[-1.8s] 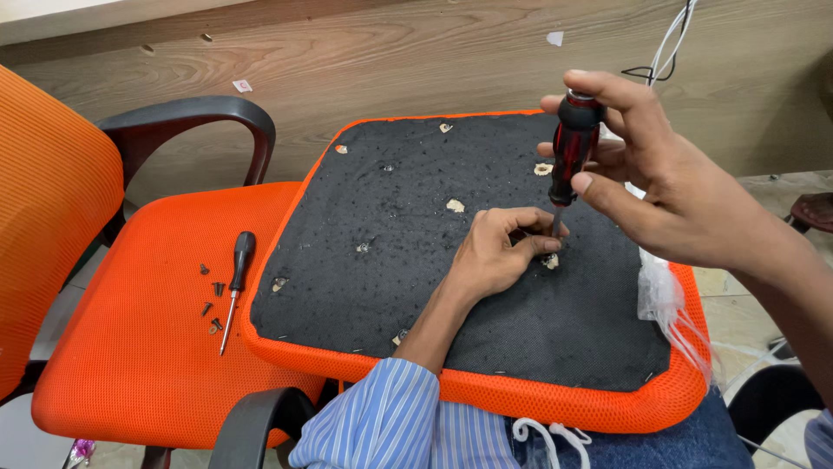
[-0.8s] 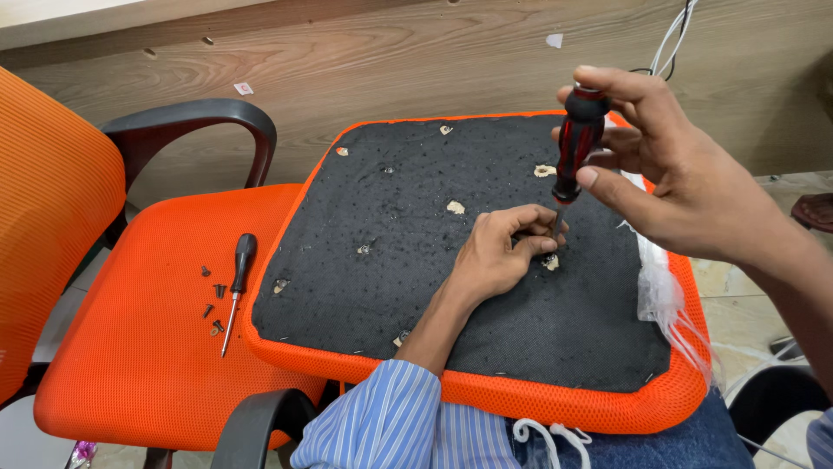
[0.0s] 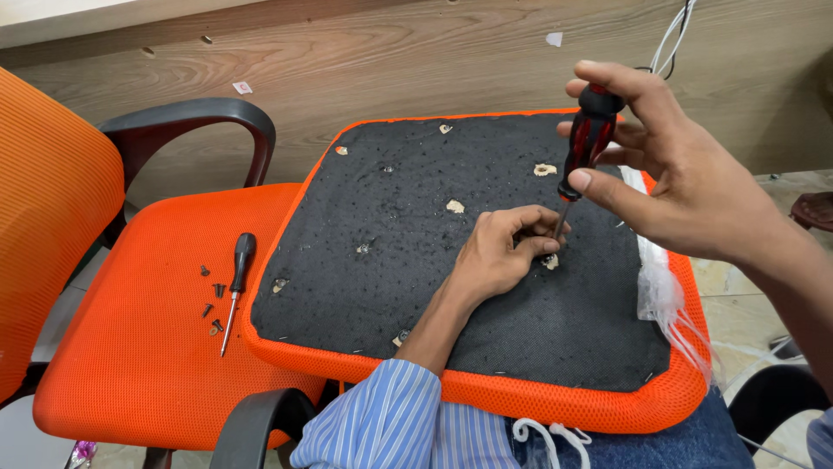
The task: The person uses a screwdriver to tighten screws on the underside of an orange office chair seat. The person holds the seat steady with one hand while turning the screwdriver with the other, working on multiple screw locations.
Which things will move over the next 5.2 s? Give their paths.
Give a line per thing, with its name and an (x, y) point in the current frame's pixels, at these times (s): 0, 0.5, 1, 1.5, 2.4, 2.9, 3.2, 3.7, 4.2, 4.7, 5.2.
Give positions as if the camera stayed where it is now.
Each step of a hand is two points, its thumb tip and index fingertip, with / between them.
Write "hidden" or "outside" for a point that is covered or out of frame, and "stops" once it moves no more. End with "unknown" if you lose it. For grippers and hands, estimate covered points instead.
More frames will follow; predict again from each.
left hand: (552, 241)/(565, 229) (570, 255)/(567, 231) (549, 241)/(568, 226) (568, 256)/(567, 238) (566, 262)/(567, 240) (554, 253)/(573, 225) (558, 253)/(561, 234) (567, 262)/(564, 241) (555, 247)/(572, 224) (554, 247)/(569, 228) (569, 262)/(568, 236)
right hand: (579, 183)/(581, 72) (569, 175)/(619, 61) (583, 165)/(598, 66) (578, 174)/(620, 71) (583, 170)/(622, 78) (570, 182)/(606, 77) (588, 172)/(610, 82) (588, 158)/(637, 78) (590, 168)/(617, 77) (599, 153)/(599, 72) (591, 162)/(624, 78)

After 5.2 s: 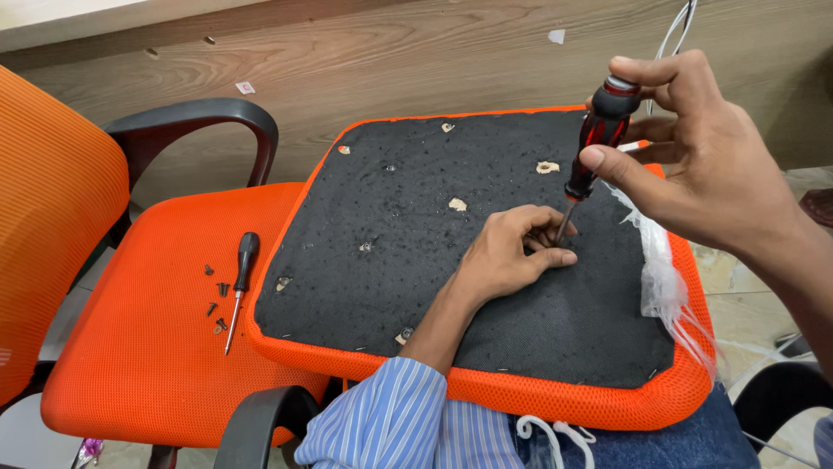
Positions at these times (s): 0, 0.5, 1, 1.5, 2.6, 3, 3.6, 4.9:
left hand: (571, 260)/(570, 234) (555, 248)/(575, 223) (556, 244)/(568, 217) (565, 259)/(568, 218) (551, 246)/(574, 213) (571, 261)/(574, 209) (548, 251)/(579, 219) (556, 250)/(571, 229)
right hand: (592, 160)/(626, 75) (592, 169)/(594, 75) (609, 148)/(628, 63) (598, 147)/(631, 79) (586, 168)/(611, 76) (584, 169)/(596, 84) (590, 157)/(615, 92) (579, 176)/(619, 90)

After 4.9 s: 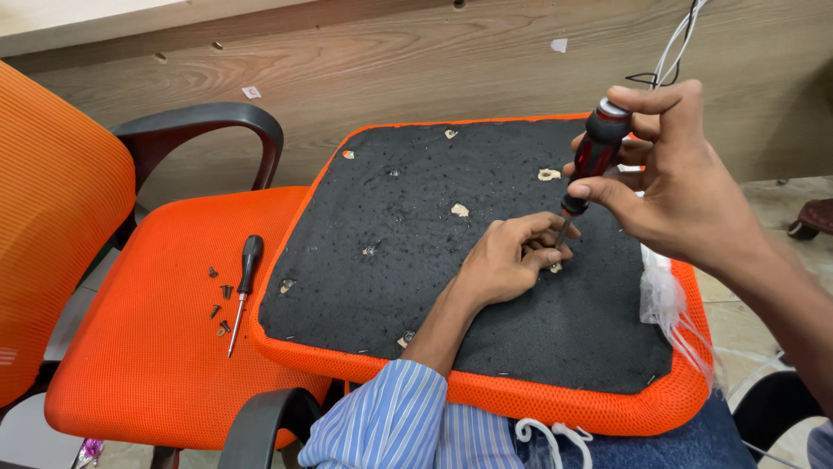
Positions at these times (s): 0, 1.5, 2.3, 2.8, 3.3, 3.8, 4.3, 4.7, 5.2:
left hand: (558, 254)/(573, 234) (554, 254)/(569, 252) (551, 253)/(564, 252) (550, 253)/(566, 252) (551, 253)/(566, 251) (549, 252)/(563, 251) (561, 251)/(572, 250) (566, 237)/(577, 246) (565, 243)/(573, 247)
right hand: (581, 181)/(621, 98) (583, 185)/(597, 89) (569, 179)/(606, 87) (590, 185)/(607, 106) (576, 176)/(604, 94) (573, 176)/(607, 84) (584, 199)/(592, 108) (575, 197)/(599, 108) (576, 187)/(606, 98)

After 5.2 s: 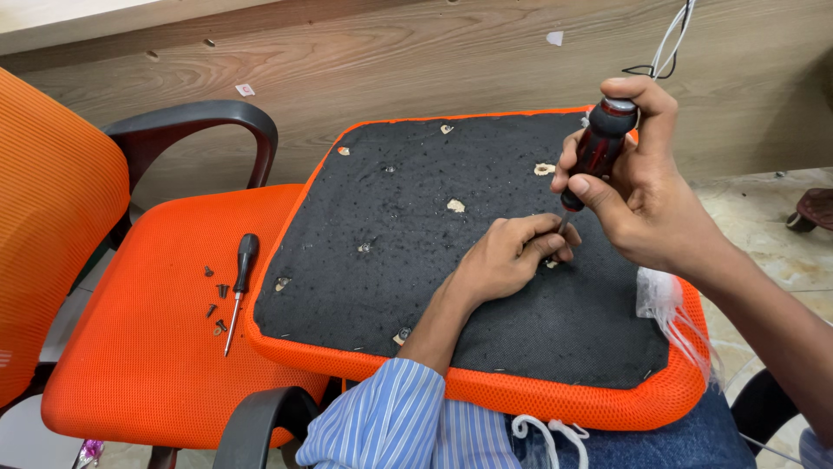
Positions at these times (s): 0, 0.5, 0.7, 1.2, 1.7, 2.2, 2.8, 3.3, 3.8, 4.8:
red and black screwdriver: (595, 159) (602, 162) (607, 164) (599, 159) (604, 158) (610, 156) (600, 153) (603, 157) (566, 158) (568, 168)
left hand: (563, 238)/(571, 242) (562, 245)/(572, 243) (561, 249)/(573, 245) (562, 249)/(570, 245) (563, 248)/(570, 243) (567, 246)/(574, 239) (563, 262)/(574, 236) (563, 265)/(574, 243) (553, 263)/(565, 245) (563, 264)/(564, 244)
right hand: (573, 182)/(603, 91) (579, 188)/(621, 105) (566, 166)/(620, 113) (563, 151)/(604, 108) (569, 149)/(614, 111) (585, 151)/(599, 102) (587, 160)/(603, 93) (590, 165)/(611, 96) (581, 166)/(585, 87) (595, 162)/(578, 104)

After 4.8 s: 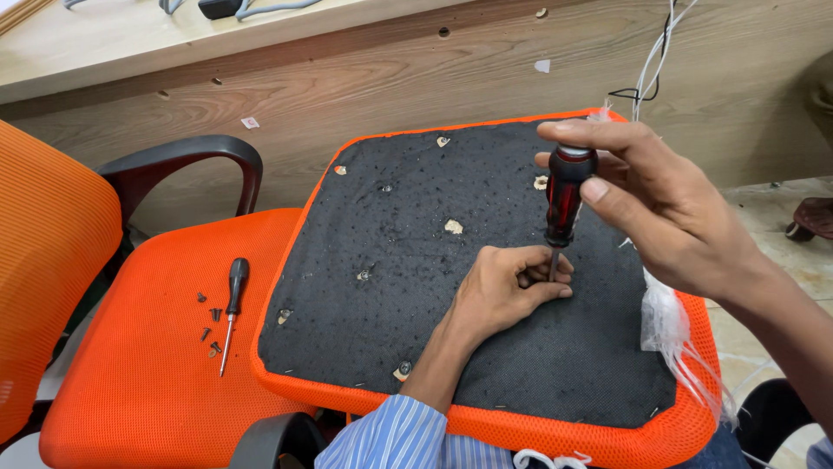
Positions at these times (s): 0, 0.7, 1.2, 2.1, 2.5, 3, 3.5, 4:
right hand: (591, 197)/(570, 139) (572, 203)/(578, 137) (583, 182)/(583, 130) (585, 187)/(560, 131) (548, 229)/(565, 143) (547, 222)/(563, 139) (546, 222)/(549, 146) (564, 191)/(578, 120)

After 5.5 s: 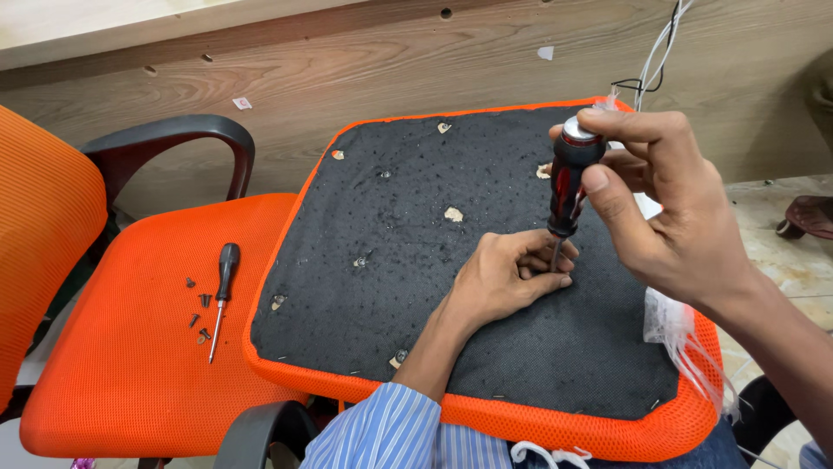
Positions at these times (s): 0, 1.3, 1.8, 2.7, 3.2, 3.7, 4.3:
right hand: (592, 179)/(600, 127) (574, 194)/(611, 124) (585, 195)/(592, 125) (587, 206)/(571, 129) (588, 188)/(605, 116) (601, 177)/(613, 122) (580, 191)/(587, 122)

